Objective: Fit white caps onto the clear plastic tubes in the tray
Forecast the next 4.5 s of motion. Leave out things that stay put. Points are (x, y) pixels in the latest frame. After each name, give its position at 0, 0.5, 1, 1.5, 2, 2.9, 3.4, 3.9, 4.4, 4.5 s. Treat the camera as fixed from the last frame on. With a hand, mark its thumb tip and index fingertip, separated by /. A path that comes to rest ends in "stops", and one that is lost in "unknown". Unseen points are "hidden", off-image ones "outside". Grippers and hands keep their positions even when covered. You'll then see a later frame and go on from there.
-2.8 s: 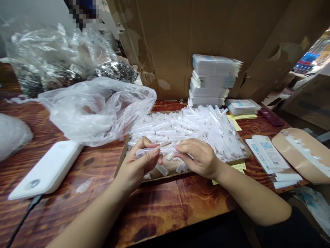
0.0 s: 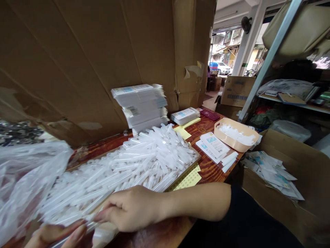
clear plastic tube: (82, 229) (142, 151) hidden hidden hidden hidden hidden hidden hidden hidden
clear plastic tube: hidden hidden outside outside outside (21, 232) (45, 229) (46, 217) outside outside
right hand: (95, 222)/(95, 224) (141, 153)/(140, 153) (144, 158)/(143, 156) (113, 187)/(115, 190) (75, 244)/outside (27, 222)/(53, 200) (40, 232)/(73, 210) (61, 217)/(70, 201) (84, 241)/outside (74, 239)/(68, 247)

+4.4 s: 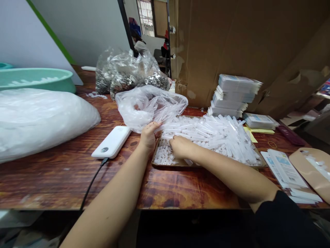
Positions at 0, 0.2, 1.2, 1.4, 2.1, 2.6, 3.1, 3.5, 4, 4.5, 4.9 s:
clear plastic tube: (159, 129) (158, 127) (186, 135) (189, 137) (192, 141) (195, 144) (192, 145) (219, 129) hidden hidden hidden
small white cap: hidden hidden (204, 130) (202, 136) (200, 141) (205, 145) hidden hidden hidden hidden hidden
left hand: (163, 123)/(158, 130) (162, 123)/(157, 129) (187, 137)/(182, 139) (190, 139)/(185, 141) (193, 142)/(188, 143) (196, 144)/(190, 147) (195, 148)/(192, 147) (190, 147)/(189, 133) (169, 136)/(166, 136) (166, 131)/(165, 133) (165, 132)/(164, 135)
right hand: (175, 152)/(173, 152) (175, 147)/(174, 148) (208, 131)/(205, 127) (205, 136)/(204, 133) (203, 143)/(198, 141) (197, 147)/(198, 148) (196, 143)/(199, 148) (214, 128)/(215, 131) (220, 132)/(220, 132) (210, 134)/(211, 138) (196, 139)/(197, 143)

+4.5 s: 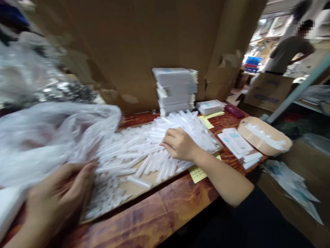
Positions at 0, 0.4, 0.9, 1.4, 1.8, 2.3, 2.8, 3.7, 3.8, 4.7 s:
clear plastic tube: hidden hidden hidden (117, 168) (120, 171) (130, 166) (141, 182) (144, 194) (144, 195) hidden
left hand: (94, 166)/(96, 168) (95, 168)/(97, 170) (99, 177)/(110, 168) (112, 174)/(111, 170) (119, 176)/(116, 171) (135, 169)/(130, 169) (152, 180)/(148, 180) (147, 198)/(142, 188) (148, 197)/(143, 188) unknown
right hand: (161, 144)/(165, 147) (142, 160)/(145, 163) (126, 188)/(119, 193) (146, 162)/(138, 165) (138, 166)/(132, 167) (147, 159)/(149, 155) (143, 177)/(146, 179) (145, 196)/(144, 202) (144, 197)/(144, 200) (186, 155)/(182, 160)

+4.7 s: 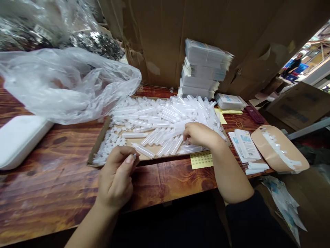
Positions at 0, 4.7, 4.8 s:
right hand: (191, 141)/(185, 144) (193, 107)/(194, 105) (191, 108)/(192, 108)

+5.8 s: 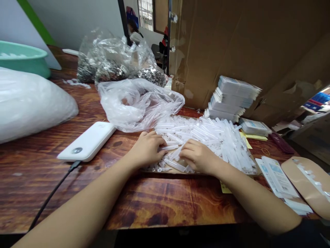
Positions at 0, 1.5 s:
left hand: (167, 150)/(164, 150) (168, 137)/(166, 140)
right hand: (181, 155)/(181, 160) (180, 134)/(179, 134)

